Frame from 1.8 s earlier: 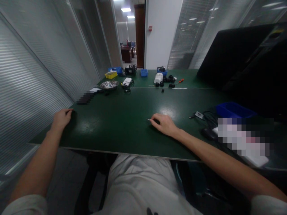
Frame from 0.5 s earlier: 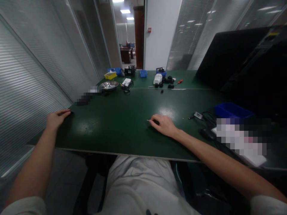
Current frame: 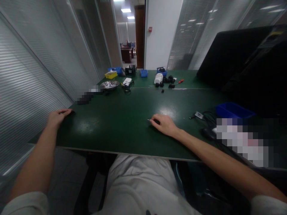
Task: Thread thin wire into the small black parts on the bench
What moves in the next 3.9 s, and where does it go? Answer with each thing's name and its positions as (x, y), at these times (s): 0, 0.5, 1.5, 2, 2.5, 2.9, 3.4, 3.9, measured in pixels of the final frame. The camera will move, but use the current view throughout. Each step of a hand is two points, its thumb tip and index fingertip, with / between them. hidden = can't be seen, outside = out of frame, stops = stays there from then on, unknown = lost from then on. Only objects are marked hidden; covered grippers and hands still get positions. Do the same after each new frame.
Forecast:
small black part: (73, 112) (73, 111) (147, 121) (147, 123) (147, 123) (146, 120) (144, 116) (146, 120)
left hand: (72, 112)/(70, 111) (73, 112)/(71, 109) (146, 121)/(148, 119) (146, 124)/(147, 122) (146, 124)/(148, 123) (144, 119)/(147, 119) (142, 117)/(146, 118) (145, 121)/(146, 120)

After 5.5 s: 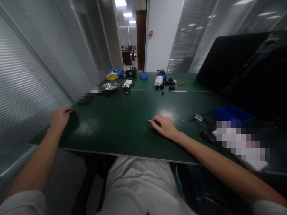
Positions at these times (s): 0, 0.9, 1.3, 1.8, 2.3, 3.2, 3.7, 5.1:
small black part: (74, 111) (77, 111) (123, 117) (147, 126) (149, 126) (148, 123) (148, 124) (149, 125)
left hand: (73, 112)/(74, 112) (76, 113)/(76, 112) (122, 119)/(122, 118) (147, 128)/(145, 127) (148, 128)/(151, 123) (147, 124)/(150, 123) (148, 126)/(150, 125) (148, 127)/(150, 124)

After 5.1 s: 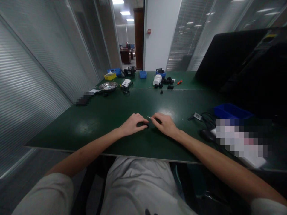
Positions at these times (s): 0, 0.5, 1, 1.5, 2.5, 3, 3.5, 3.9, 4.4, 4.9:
small black part: (148, 125) (135, 123) (74, 112) (70, 112) (68, 112) (68, 113) (68, 113) (70, 112) (70, 114) (89, 113)
left hand: (146, 127)/(149, 124) (132, 123)/(135, 121) (73, 113)/(71, 111) (69, 113)/(66, 112) (69, 113)/(67, 112) (69, 114)/(66, 113) (69, 113)/(66, 113) (70, 114)/(68, 113) (69, 114)/(69, 113) (90, 114)/(88, 113)

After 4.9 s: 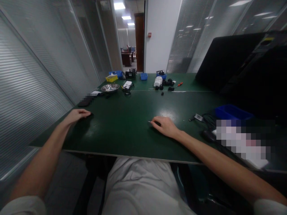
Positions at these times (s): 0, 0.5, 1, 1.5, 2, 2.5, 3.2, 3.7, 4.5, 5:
small black part: (91, 114) (148, 126) (147, 125) (147, 124) (148, 125) (148, 125) (145, 120) (148, 125) (122, 115) (75, 113)
left hand: (93, 115)/(91, 114) (148, 128)/(147, 125) (146, 127)/(147, 125) (146, 126)/(147, 124) (146, 127)/(148, 126) (147, 126)/(148, 124) (144, 120)/(147, 121) (146, 127)/(148, 124) (121, 116)/(123, 114) (75, 114)/(73, 113)

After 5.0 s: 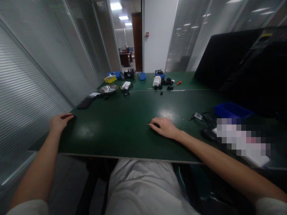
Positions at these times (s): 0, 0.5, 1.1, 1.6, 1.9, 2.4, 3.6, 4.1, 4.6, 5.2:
small black part: (74, 116) (74, 116) (74, 116) (73, 116) (73, 116) (109, 115) (147, 124) stops
left hand: (74, 117)/(72, 115) (74, 116)/(72, 115) (74, 117)/(74, 116) (74, 117)/(73, 116) (73, 116)/(71, 116) (109, 116)/(109, 115) (146, 126)/(147, 124) stops

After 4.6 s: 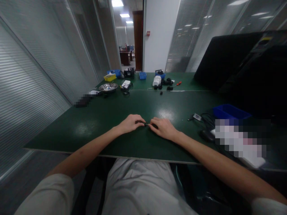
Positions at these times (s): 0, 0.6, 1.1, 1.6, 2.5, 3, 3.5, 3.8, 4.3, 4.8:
small black part: (145, 124) (146, 124) (147, 125) (146, 124) (147, 126) (132, 122) (73, 114) stops
left hand: (145, 125)/(146, 124) (145, 125)/(146, 124) (146, 127)/(147, 126) (146, 124)/(146, 124) (146, 129)/(148, 126) (130, 123)/(132, 120) (73, 115)/(71, 114) (72, 114)/(71, 113) (72, 114)/(71, 115) (72, 115)/(69, 116)

